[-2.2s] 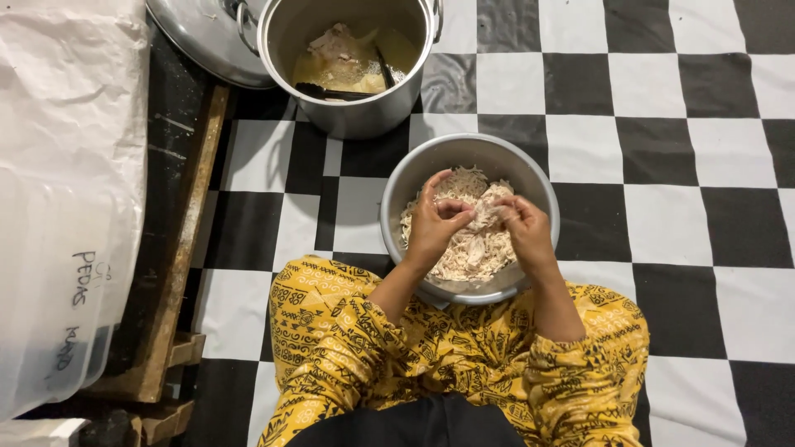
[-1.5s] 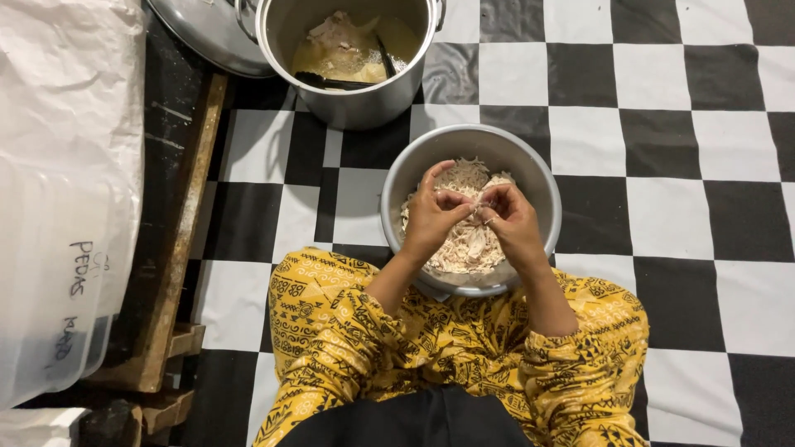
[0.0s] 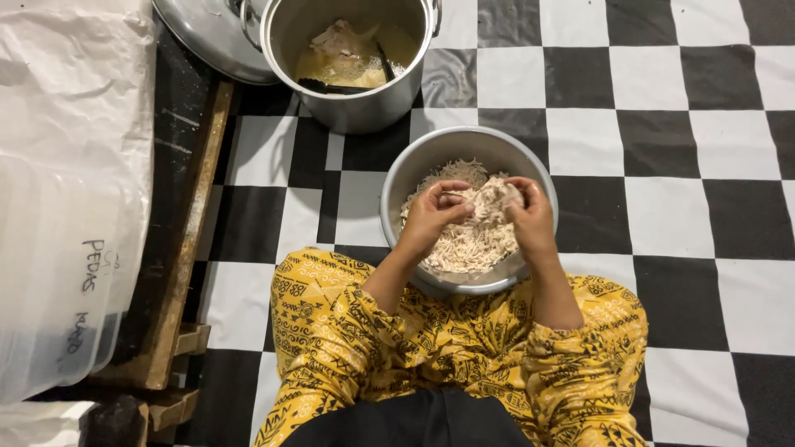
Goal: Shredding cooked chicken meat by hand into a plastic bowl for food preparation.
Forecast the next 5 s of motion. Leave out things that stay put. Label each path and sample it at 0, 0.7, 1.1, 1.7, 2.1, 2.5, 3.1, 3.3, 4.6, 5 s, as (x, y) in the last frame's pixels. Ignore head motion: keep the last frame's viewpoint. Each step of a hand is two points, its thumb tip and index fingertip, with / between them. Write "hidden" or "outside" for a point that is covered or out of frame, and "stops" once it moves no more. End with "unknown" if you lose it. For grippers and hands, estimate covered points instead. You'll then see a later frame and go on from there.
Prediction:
piece of cooked chicken: (499, 199) (489, 202) (489, 203) (492, 205) (483, 203) (495, 200) (486, 201) (489, 201) (483, 206) (485, 208)
left hand: (473, 210)/(465, 186) (470, 205)/(475, 188) (475, 207)/(466, 175) (461, 208)/(465, 191) (479, 215)/(479, 210) (478, 211)/(475, 203) (482, 215)/(479, 208) stops
right hand: (506, 209)/(506, 183) (497, 207)/(495, 199) (502, 207)/(494, 194) (509, 195)/(505, 185) (496, 203)/(496, 178) (506, 209)/(508, 183) (486, 213)/(496, 183) (500, 208)/(501, 187) (486, 217)/(491, 205) (487, 216)/(492, 202)

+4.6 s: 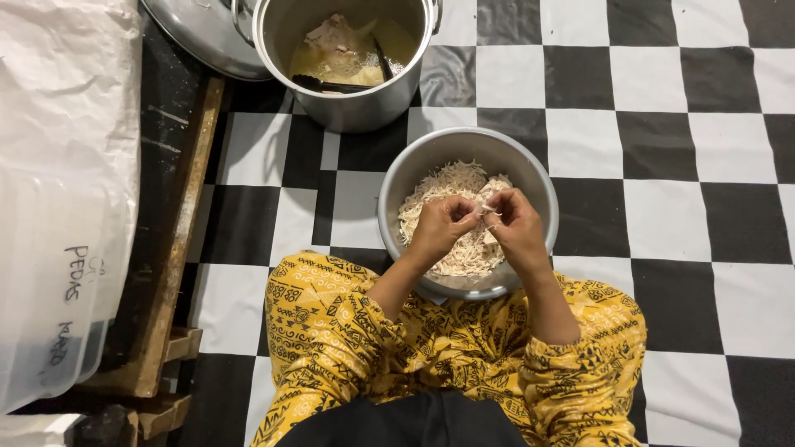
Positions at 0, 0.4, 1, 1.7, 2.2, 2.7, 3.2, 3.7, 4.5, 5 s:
piece of cooked chicken: hidden hidden hidden hidden hidden hidden (458, 210) (477, 208) stops
left hand: (483, 217)/(480, 213) (482, 216)/(481, 211) (484, 216)/(481, 212) (483, 211)/(479, 205) (484, 215)/(481, 208) (446, 207)/(452, 200) (444, 208)/(444, 205) (476, 215)/(472, 214) (479, 215)/(476, 203) (477, 213)/(473, 212)
right hand: (485, 217)/(490, 204) (486, 216)/(491, 202) (485, 216)/(493, 203) (498, 208)/(496, 197) (491, 214)/(493, 202) (498, 205)/(500, 199) (466, 221)/(464, 198) (478, 218)/(476, 197) (492, 210)/(489, 199) (478, 218)/(482, 205)

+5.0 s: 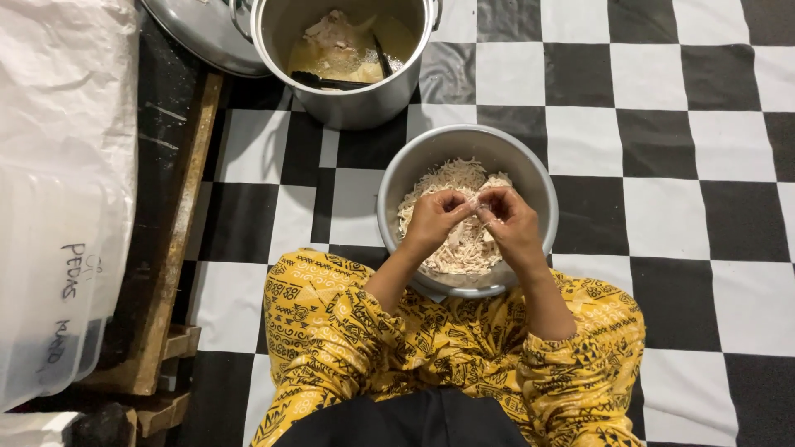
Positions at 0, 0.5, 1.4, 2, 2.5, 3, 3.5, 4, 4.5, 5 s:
piece of cooked chicken: (476, 204) (476, 202) (495, 207) hidden hidden hidden hidden hidden hidden hidden
left hand: (475, 210)/(471, 208) (473, 207)/(468, 208) (453, 226)/(454, 222) (480, 219)/(476, 192) (477, 206)/(475, 187) (478, 211)/(475, 191) (473, 212)/(473, 188) (475, 207)/(473, 202) (476, 209)/(475, 208) (478, 215)/(474, 205)
right hand: (477, 214)/(480, 201) (483, 210)/(484, 200) (493, 213)/(488, 203) (487, 205)/(490, 182) (483, 206)/(488, 189) (480, 210)/(486, 197) (496, 201)/(500, 189) (481, 215)/(486, 203) stops

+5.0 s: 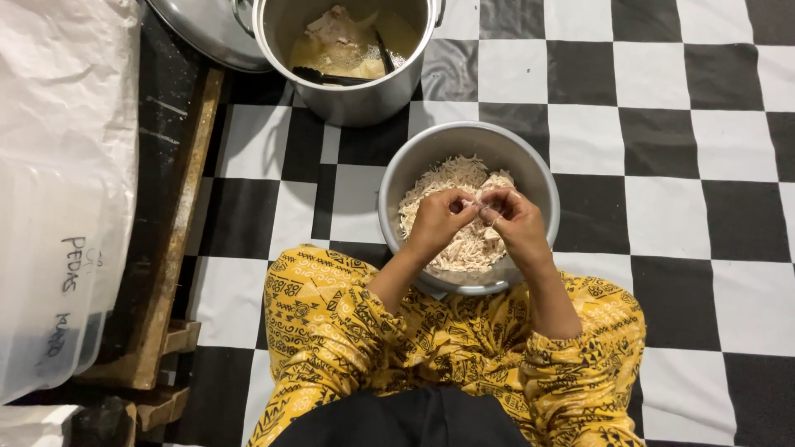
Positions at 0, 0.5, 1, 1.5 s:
left hand: (478, 213)/(475, 202) (472, 204)/(465, 185) stops

